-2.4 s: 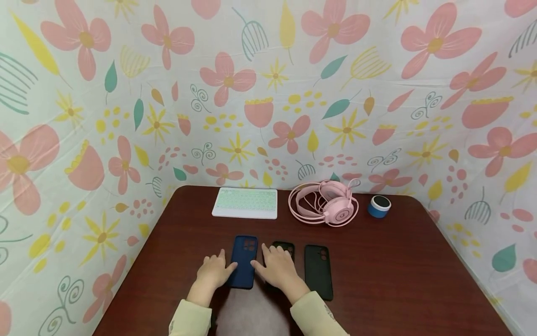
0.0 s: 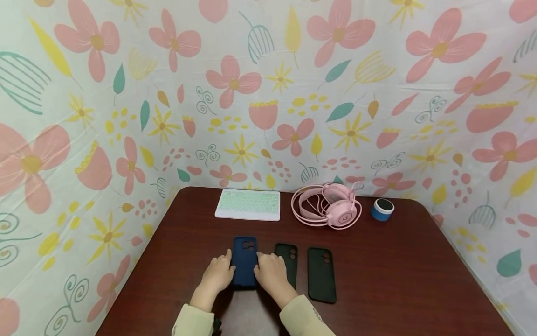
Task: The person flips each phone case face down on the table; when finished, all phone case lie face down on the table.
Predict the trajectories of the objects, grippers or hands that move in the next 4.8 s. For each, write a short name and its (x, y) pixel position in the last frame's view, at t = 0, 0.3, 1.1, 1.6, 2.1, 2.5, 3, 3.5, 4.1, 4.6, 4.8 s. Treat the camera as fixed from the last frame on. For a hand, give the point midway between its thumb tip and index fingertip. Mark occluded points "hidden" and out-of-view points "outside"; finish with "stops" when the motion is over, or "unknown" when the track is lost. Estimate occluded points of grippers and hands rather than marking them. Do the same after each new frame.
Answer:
left hand: (242, 258) (242, 257) (244, 251) (249, 251) (252, 253) (253, 255) (255, 256) (257, 258) (254, 259) (248, 259) (248, 258)
right hand: (265, 259) (264, 258) (259, 258) (255, 262) (253, 263) (253, 261) (257, 244) (258, 248) (262, 249) stops

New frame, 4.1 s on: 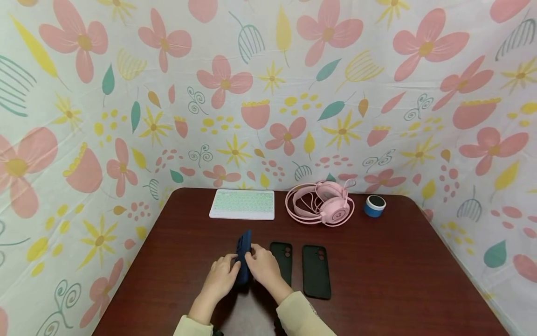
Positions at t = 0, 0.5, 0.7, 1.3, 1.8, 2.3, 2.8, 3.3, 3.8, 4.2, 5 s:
left hand: (248, 258) (243, 258) (243, 257) (238, 256) (237, 259) (238, 262) (237, 263) (237, 264) (235, 261) (258, 258) (278, 265)
right hand: (257, 248) (257, 245) (257, 245) (258, 246) (256, 250) (256, 255) (255, 257) (255, 258) (261, 254) (290, 245) (300, 252)

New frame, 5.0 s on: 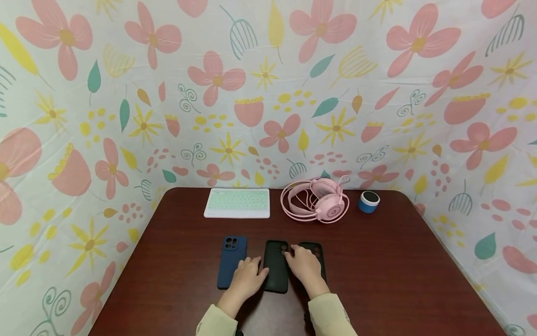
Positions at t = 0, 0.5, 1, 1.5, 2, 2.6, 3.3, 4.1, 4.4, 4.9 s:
right hand: (296, 250) (295, 252) (295, 253) (295, 252) (295, 249) (293, 249) (288, 249) (281, 251) stops

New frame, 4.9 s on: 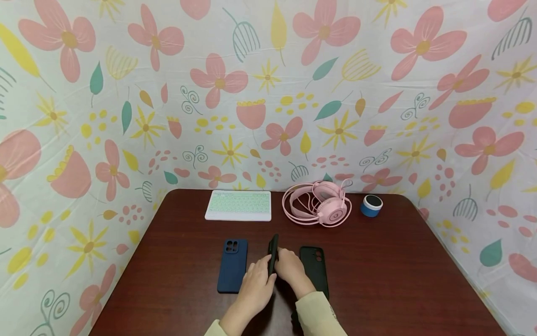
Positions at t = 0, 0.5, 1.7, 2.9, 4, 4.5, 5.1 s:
right hand: (280, 257) (279, 258) (288, 250) (290, 253) (293, 252) (291, 251) (292, 247)

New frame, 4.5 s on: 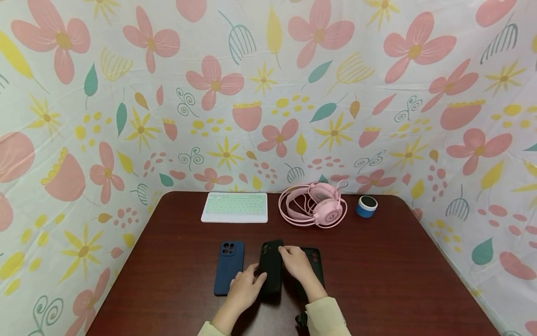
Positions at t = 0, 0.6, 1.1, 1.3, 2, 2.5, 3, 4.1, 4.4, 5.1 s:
left hand: (273, 268) (271, 267) (269, 265) (269, 265) (270, 269) (271, 273) (272, 274) (275, 271) (273, 265) (296, 268)
right hand: (288, 252) (288, 248) (287, 245) (286, 246) (288, 253) (287, 256) (288, 259) (288, 260) (296, 253) (336, 256)

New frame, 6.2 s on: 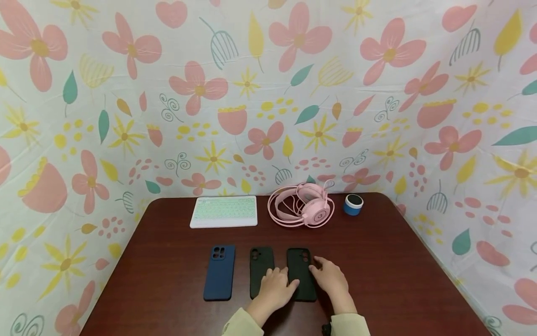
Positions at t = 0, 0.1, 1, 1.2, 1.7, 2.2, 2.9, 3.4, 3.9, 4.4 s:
black phone case: (301, 274) (301, 274) (300, 274) (300, 273) (300, 270) stops
right hand: (322, 262) (321, 262) (321, 265) (321, 265) (319, 264) (316, 263) (311, 261) (308, 261) (307, 255) (309, 251)

